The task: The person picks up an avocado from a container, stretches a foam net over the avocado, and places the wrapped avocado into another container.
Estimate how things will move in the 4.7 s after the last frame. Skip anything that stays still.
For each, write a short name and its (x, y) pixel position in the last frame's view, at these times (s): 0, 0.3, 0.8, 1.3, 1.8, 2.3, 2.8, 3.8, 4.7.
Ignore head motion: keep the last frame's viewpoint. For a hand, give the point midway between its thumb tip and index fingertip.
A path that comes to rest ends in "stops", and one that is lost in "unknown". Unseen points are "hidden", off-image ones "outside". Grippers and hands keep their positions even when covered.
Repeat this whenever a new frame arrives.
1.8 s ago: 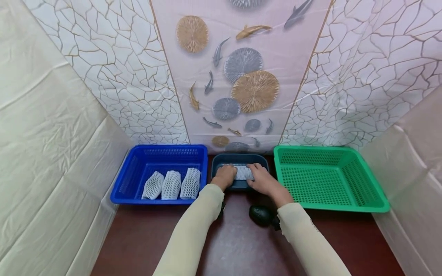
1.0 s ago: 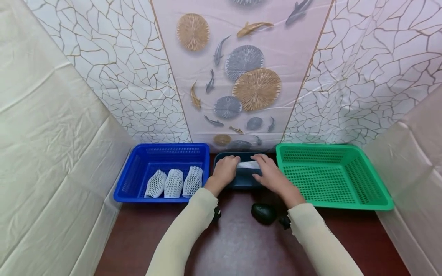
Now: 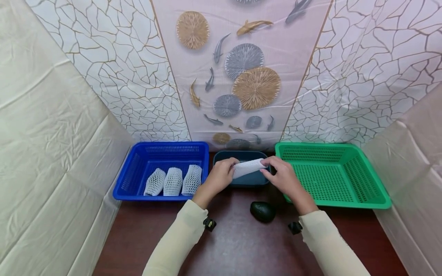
white foam net sleeve: (248, 167) (249, 171) (250, 175) (252, 178) (247, 176) (246, 177) (246, 177) (245, 181) (244, 182)
left hand: (242, 165) (244, 168) (251, 166) (256, 171) (250, 166) (246, 164) (248, 166) (252, 172) (248, 168)
right hand: (264, 167) (264, 169) (265, 170) (266, 172) (266, 178) (264, 184) (268, 177) (263, 180) (260, 186)

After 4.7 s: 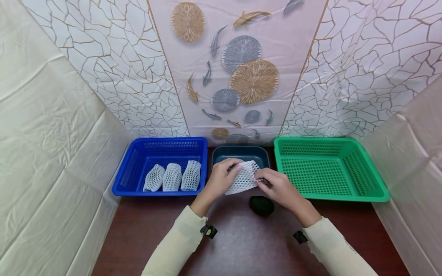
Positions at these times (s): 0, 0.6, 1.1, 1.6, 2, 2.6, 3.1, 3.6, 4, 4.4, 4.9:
dark green avocado: (262, 205) (262, 205) (262, 205) (262, 205) (262, 205) (262, 205) (262, 205) (259, 207) (260, 207) (262, 202) (267, 188)
left hand: (247, 164) (244, 161) (254, 171) (254, 173) (249, 174) (240, 173) (237, 175) stops
right hand: (258, 181) (261, 182) (262, 176) (260, 175) (265, 175) (265, 187) (261, 200) (260, 202) (262, 204) (264, 199) (269, 186)

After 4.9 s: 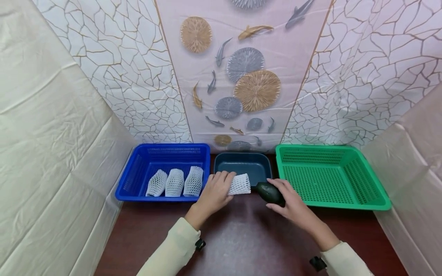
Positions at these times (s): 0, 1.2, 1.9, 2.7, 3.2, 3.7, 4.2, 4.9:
white foam net sleeve: (238, 185) (246, 186) (247, 187) (248, 189) (250, 189) (251, 189) (247, 187) (248, 187)
dark green avocado: (269, 193) (263, 186) (260, 186) (256, 188) (254, 189) (254, 188) (252, 187) (250, 187)
left hand: (239, 182) (249, 183) (250, 185) (254, 186) (258, 186) (258, 186) (246, 186) (250, 186)
right hand: (271, 191) (263, 185) (264, 184) (260, 187) (260, 187) (262, 186) (267, 185) (265, 183)

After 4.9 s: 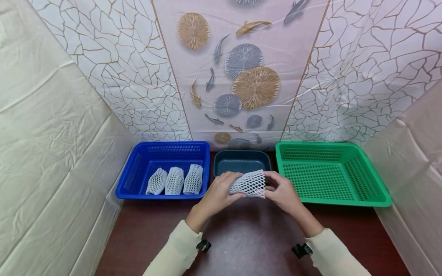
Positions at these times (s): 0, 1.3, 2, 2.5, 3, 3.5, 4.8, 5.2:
white foam net sleeve: (247, 185) (248, 186) (244, 183) (232, 177) (208, 169) (181, 164) (143, 167) (144, 170)
dark green avocado: (249, 185) (244, 186) (240, 184) (227, 178) (204, 170) (177, 167) (141, 169) (142, 171)
left hand: (249, 184) (252, 184) (247, 182) (235, 176) (211, 167) (185, 164) (147, 168) (147, 170)
right hand: (264, 180) (258, 184) (260, 179) (263, 177) (253, 177) (240, 178) (211, 191) (206, 195)

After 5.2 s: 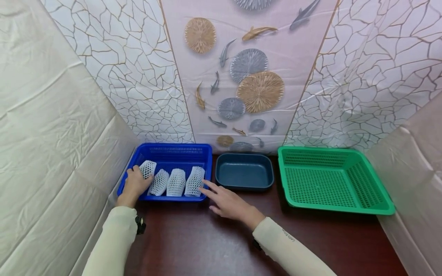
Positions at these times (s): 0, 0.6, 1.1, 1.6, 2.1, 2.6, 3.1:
left hand: (149, 171) (148, 172) (149, 172) (149, 175) (151, 175) (151, 174) (160, 164)

